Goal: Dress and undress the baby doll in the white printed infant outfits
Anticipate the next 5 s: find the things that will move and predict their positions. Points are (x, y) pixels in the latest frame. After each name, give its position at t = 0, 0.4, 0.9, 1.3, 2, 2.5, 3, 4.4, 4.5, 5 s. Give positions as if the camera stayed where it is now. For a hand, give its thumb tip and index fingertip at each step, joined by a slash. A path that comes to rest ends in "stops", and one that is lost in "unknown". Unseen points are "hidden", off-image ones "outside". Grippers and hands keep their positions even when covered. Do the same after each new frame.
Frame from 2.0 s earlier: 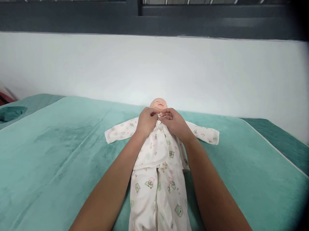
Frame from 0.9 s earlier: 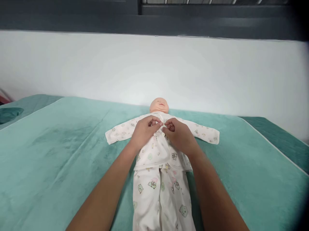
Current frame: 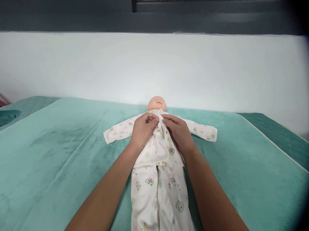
left hand: (159, 118)/(159, 121) (160, 119)/(157, 118) (158, 121)/(157, 117) (159, 121)/(158, 118) (158, 120)/(158, 117) (152, 111)/(155, 112) (159, 110)/(160, 111) (155, 113)/(156, 111) (155, 113)/(157, 111) (157, 113)/(159, 113)
right hand: (164, 120)/(160, 116) (163, 121)/(162, 120) (163, 121)/(161, 121) (161, 121)/(160, 120) (160, 124)/(160, 120) (163, 113)/(162, 108) (160, 110)/(160, 111) (161, 111)/(159, 113) stops

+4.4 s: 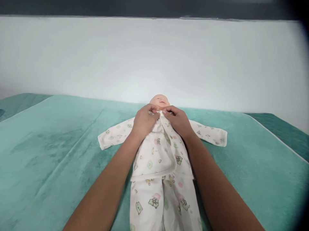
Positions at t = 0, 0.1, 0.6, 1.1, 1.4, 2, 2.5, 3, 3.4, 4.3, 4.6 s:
left hand: (158, 114)/(159, 112) (158, 114)/(160, 111) (160, 115)/(163, 114) (161, 113)/(162, 114) (160, 114)/(160, 117) (160, 114)/(163, 114) (160, 112)/(158, 115) (161, 111)/(161, 114) (159, 111)/(158, 115) (154, 114)/(161, 113) (149, 116)/(156, 115)
right hand: (165, 112)/(163, 114) (165, 111)/(163, 115) (165, 113)/(164, 115) (164, 114)/(163, 113) (166, 114)/(164, 115) (165, 115)/(165, 115) (170, 114)/(164, 115) (171, 115)/(162, 117) (173, 115)/(161, 117) (175, 116)/(163, 115) (175, 119)/(167, 114)

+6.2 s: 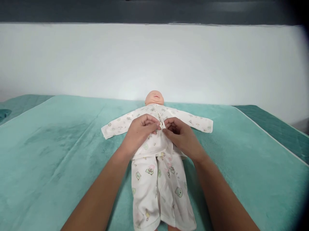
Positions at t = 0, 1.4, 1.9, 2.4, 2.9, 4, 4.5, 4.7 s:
left hand: (160, 124)/(159, 125) (154, 125)/(159, 122) (146, 146)/(146, 151) (128, 159)/(130, 159) (110, 144)/(108, 134) (90, 133)/(94, 123) (93, 131)/(95, 125) (93, 131)/(97, 126)
right hand: (164, 130)/(164, 127) (167, 125)/(165, 125) (164, 144)/(162, 128) (185, 156)/(180, 151) (204, 134)/(208, 130) (164, 113)/(162, 114) (155, 114)/(158, 115) (158, 115)/(158, 117)

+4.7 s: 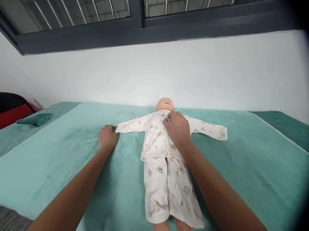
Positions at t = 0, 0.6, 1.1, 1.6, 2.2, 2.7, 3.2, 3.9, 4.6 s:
white printed baby pants: (169, 187) (169, 187) (169, 187) (169, 187) (169, 187) (169, 187) (164, 184) (164, 191) (162, 198)
right hand: (168, 119)/(168, 121) (169, 121)/(166, 123) (173, 121)/(169, 119) (169, 122)/(167, 120) (173, 136)/(170, 132) (165, 168)/(163, 172) (168, 215)/(163, 225) (193, 222)/(190, 212) outside

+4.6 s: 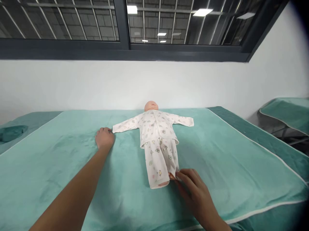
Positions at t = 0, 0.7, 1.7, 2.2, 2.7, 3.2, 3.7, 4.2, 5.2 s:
white infant outfit with teal print: hidden hidden hidden outside (137, 195) (167, 147) (207, 139) (211, 139) (211, 139)
left hand: (109, 132)/(111, 131) (109, 132)/(111, 131) outside unknown
right hand: (181, 182)/(176, 176) (174, 134)/(171, 132) (193, 139)/(194, 133) (195, 146)/(195, 139) (188, 230)/(166, 152) (174, 169)/(174, 137) (216, 148)/(212, 133) (165, 109)/(162, 108) (158, 109)/(157, 111)

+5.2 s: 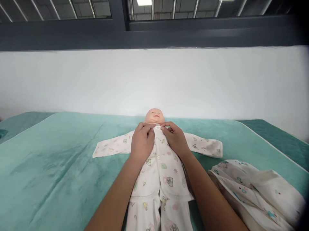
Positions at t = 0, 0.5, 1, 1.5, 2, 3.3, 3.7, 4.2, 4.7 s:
white printed baby shirt: (159, 160) (159, 162) (159, 161) (159, 163) (162, 164) (160, 164) (155, 147) (151, 146) (145, 146)
left hand: (152, 129)/(158, 125) (151, 129)/(157, 127) (151, 132)/(158, 128) (154, 140)/(160, 138) (156, 145)/(162, 143) (160, 155)/(151, 157) (113, 150)/(117, 146) (134, 137)/(139, 131) (123, 138)/(128, 136)
right hand: (164, 128)/(161, 128) (164, 128)/(162, 125) (161, 130)/(159, 127) (164, 139)/(163, 136) (165, 147)/(163, 140) (172, 148)/(171, 155) (189, 145)/(190, 148) (172, 138)/(169, 129) (136, 139)/(137, 136)

